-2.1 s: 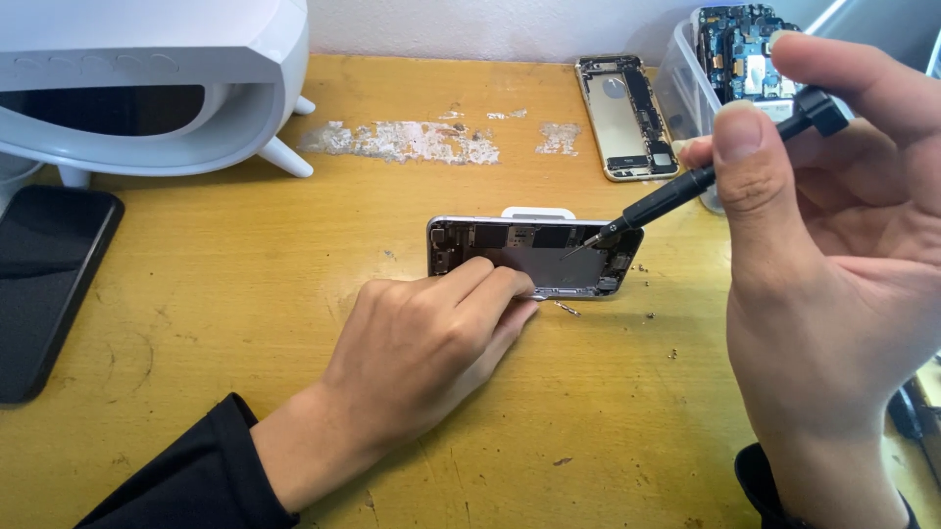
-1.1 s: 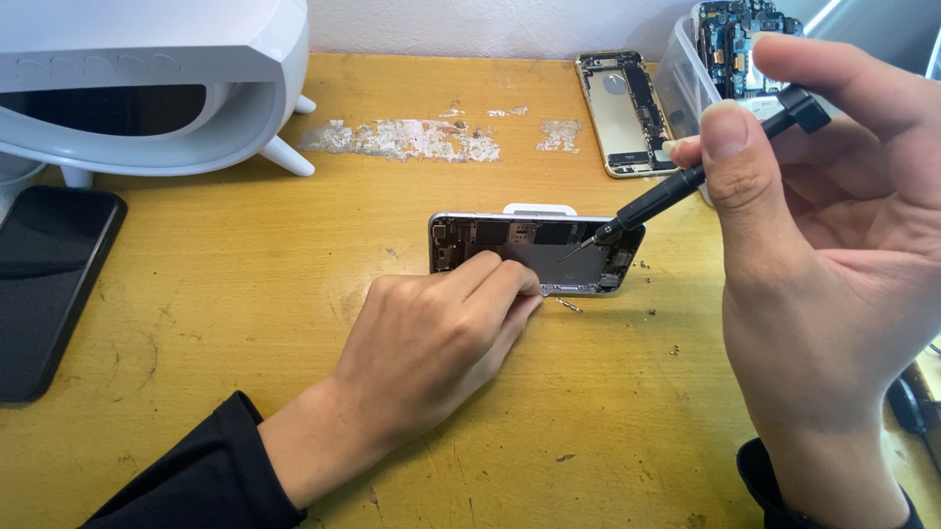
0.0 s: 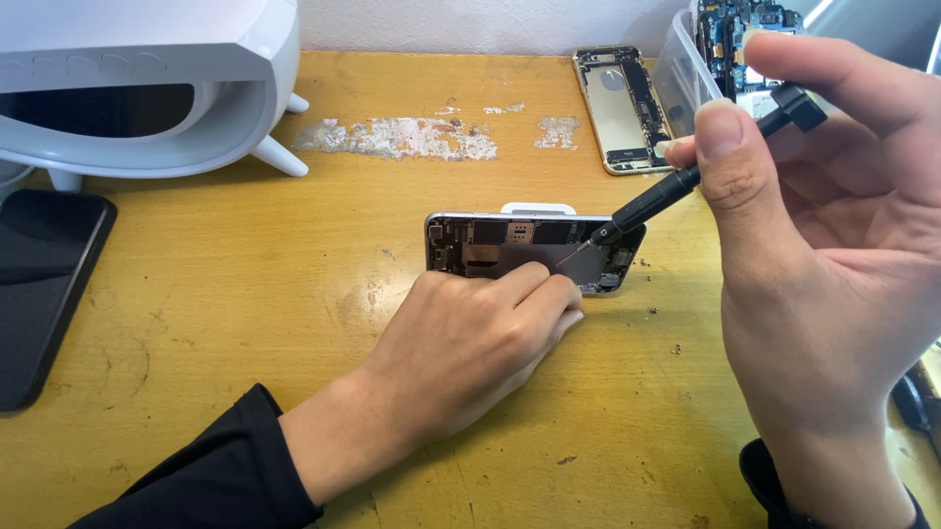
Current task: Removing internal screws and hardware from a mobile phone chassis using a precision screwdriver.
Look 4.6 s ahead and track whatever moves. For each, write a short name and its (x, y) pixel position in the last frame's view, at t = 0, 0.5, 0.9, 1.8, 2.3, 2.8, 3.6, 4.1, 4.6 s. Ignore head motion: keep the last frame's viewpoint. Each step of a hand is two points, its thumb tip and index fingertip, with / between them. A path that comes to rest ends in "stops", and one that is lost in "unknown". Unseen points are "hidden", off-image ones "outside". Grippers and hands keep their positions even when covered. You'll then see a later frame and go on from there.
black precision screwdriver: (682, 181) (663, 187) (572, 225) (546, 235) (514, 222) (524, 213) (521, 216) (545, 213) (559, 205)
left hand: (577, 310)/(538, 314) (493, 364)/(456, 373) (390, 309)/(367, 316) (425, 241)/(426, 233) (425, 241)/(428, 232) (424, 242)/(427, 235) (422, 243)/(425, 234) (433, 251)/(421, 211) (484, 289)/(462, 285)
right hand: (707, 103)/(764, 56) (675, 114)/(735, 66) (573, 181)/(619, 124) (548, 186)/(577, 141) (509, 170)/(517, 106) (540, 164)/(532, 91) (533, 168)/(523, 96) (547, 151)/(582, 81) (569, 138)/(609, 74)

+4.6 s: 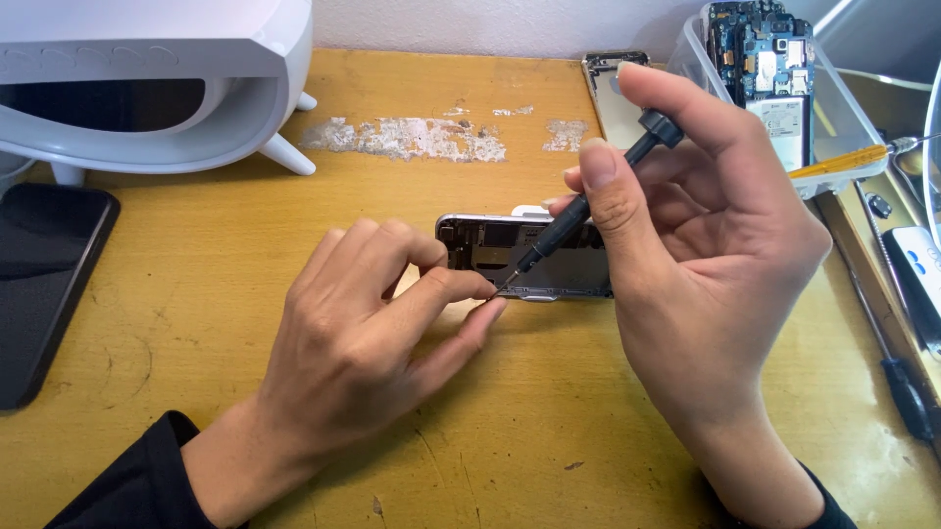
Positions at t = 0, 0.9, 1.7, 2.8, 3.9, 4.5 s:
black precision screwdriver: (578, 210) (666, 176) (532, 242) (512, 174) (502, 206) (529, 186)
left hand: (498, 294)/(475, 289) (592, 368)/(572, 356) (455, 231)/(447, 260) (452, 231)/(445, 262) (452, 232)/(450, 258) (451, 233)/(448, 254)
right hand: (591, 143)/(633, 79) (685, 93)/(743, 44) (537, 203)/(574, 148) (485, 175)/(488, 106) (461, 197)/(468, 129) (493, 177)/(516, 101)

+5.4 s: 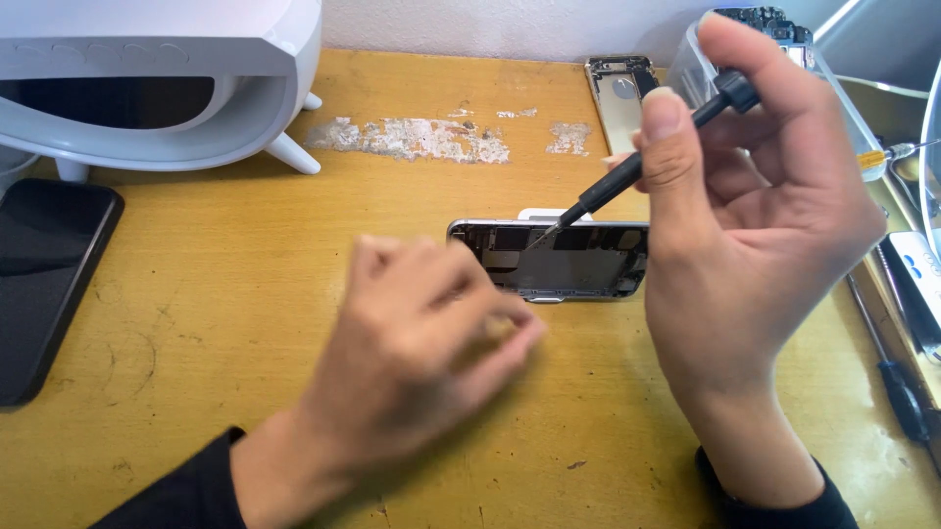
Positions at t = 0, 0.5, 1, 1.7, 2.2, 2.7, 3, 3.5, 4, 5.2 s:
black precision screwdriver: (629, 172) (608, 181) (646, 169) (698, 174) (701, 215) (700, 174) (757, 165) (690, 165) (570, 251) (483, 308)
open silver phone chassis: (553, 262) (553, 262) (553, 262) (536, 243) (457, 162) (475, 244) (501, 275) (531, 291) (527, 306) (532, 323)
white plastic phone stand: (547, 215) (547, 215) (547, 215) (568, 213) (581, 213) (580, 166) stops
left hand: (542, 322)/(510, 322) (597, 362)/(555, 383) (567, 320)/(560, 280) (427, 182)/(451, 171) (346, 126)/(369, 116) (410, 183)/(425, 183) (439, 227)/(452, 215) (479, 353)/(478, 248) (473, 368)/(489, 261) (477, 349)/(493, 282)
right hand: (656, 90)/(708, 36) (632, 101)/(678, 47) (680, 83)/(729, 31) (652, 163)/(623, 132) (601, 234)/(604, 192) (617, 152)/(638, 124) (732, 113)/(723, 60) (657, 154)/(761, 55) (514, 279)/(634, 155) (443, 310)/(482, 253)

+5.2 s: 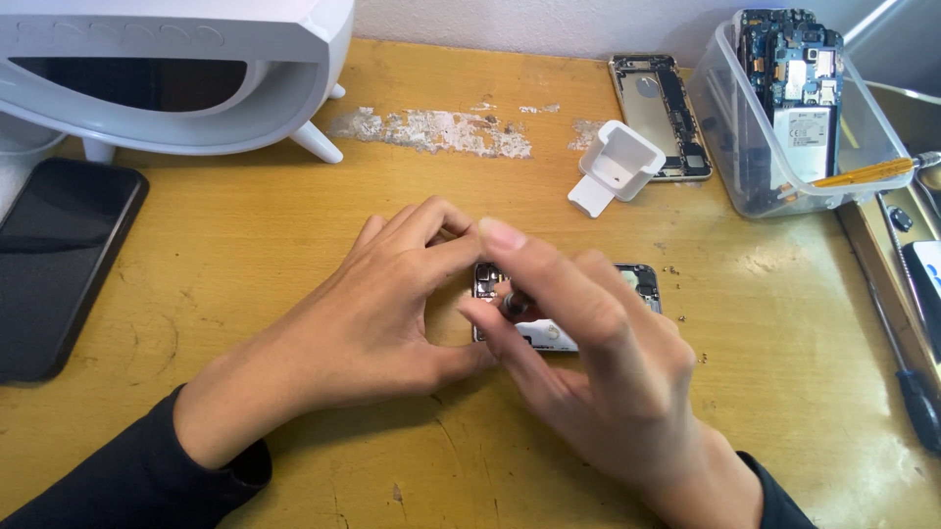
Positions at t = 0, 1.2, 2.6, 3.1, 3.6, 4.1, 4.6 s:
black precision screwdriver: (518, 303) (537, 290) (566, 272) (544, 301) (536, 315) (540, 304) (540, 301)
left hand: (505, 344)/(520, 278) (515, 353)/(543, 257) (501, 387)/(491, 362) (511, 374)/(476, 308) (506, 348)/(479, 291) stops
right hand: (474, 304)/(521, 248) (499, 305)/(562, 230) (499, 298)/(600, 192) (478, 317)/(570, 241) (483, 320)/(540, 251) (506, 324)/(549, 244) (495, 312)/(549, 236)

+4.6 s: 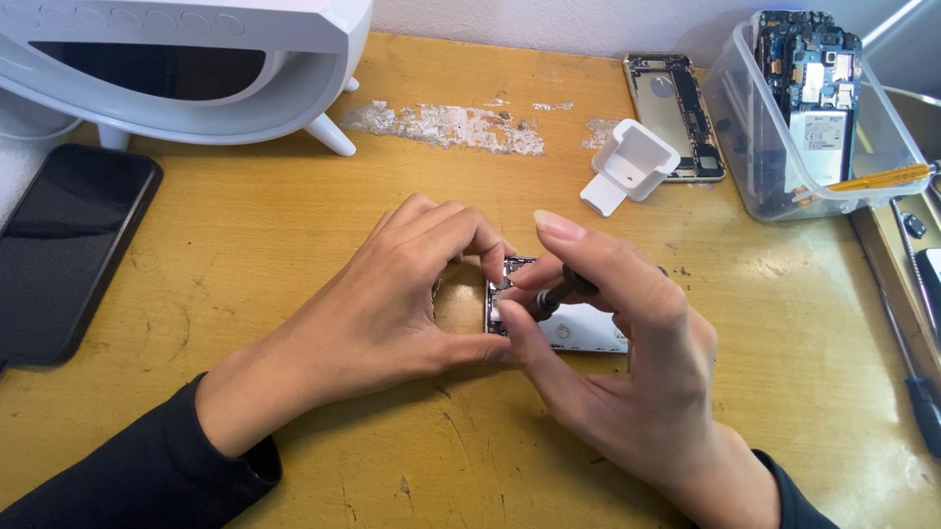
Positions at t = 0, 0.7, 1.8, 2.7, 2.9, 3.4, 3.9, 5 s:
black precision screwdriver: (556, 295) (619, 252) (588, 258) (608, 251) (609, 250) (601, 254) (596, 258) (576, 277)
left hand: (512, 346)/(492, 289) (517, 340)/(513, 310) (513, 371)/(493, 330) (513, 359)/(500, 343) (514, 380)/(503, 364) (517, 388)/(496, 352) (528, 396)/(496, 290) (527, 376)/(519, 243)
right hand: (508, 306)/(568, 230) (558, 258)/(684, 161) (531, 274)/(620, 173) (550, 257)/(659, 156) (551, 254)/(662, 153) (541, 261)/(648, 162) (538, 265)/(637, 166) (519, 299)/(615, 198)

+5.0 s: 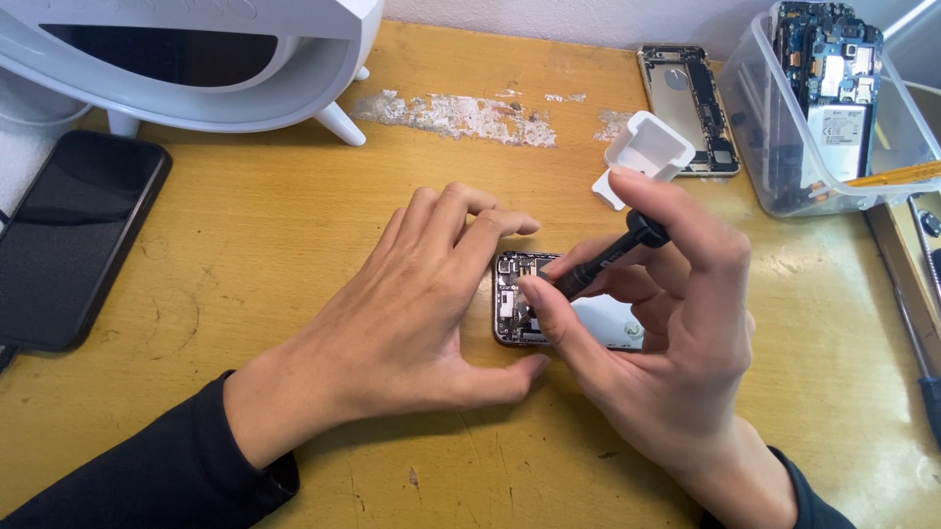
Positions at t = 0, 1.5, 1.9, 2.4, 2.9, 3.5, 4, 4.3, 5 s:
black precision screwdriver: (588, 270) (547, 309) (550, 308) (555, 292) (641, 236) (664, 217) (651, 222) (641, 228) (573, 281)
left hand: (535, 370)/(530, 235) (523, 342)/(523, 271) (526, 335)/(529, 266) (533, 344)/(525, 269) (537, 337)/(536, 278) (531, 352)/(523, 335) (529, 377)/(512, 359) (532, 379)/(509, 347) (521, 340)/(534, 248)
right hand: (529, 292)/(630, 190) (494, 335)/(552, 252) (504, 321)/(561, 243) (521, 314)/(589, 216) (587, 237)/(718, 149) (615, 206)/(752, 120) (593, 223)/(723, 128) (584, 229)/(708, 137) (516, 303)/(611, 215)

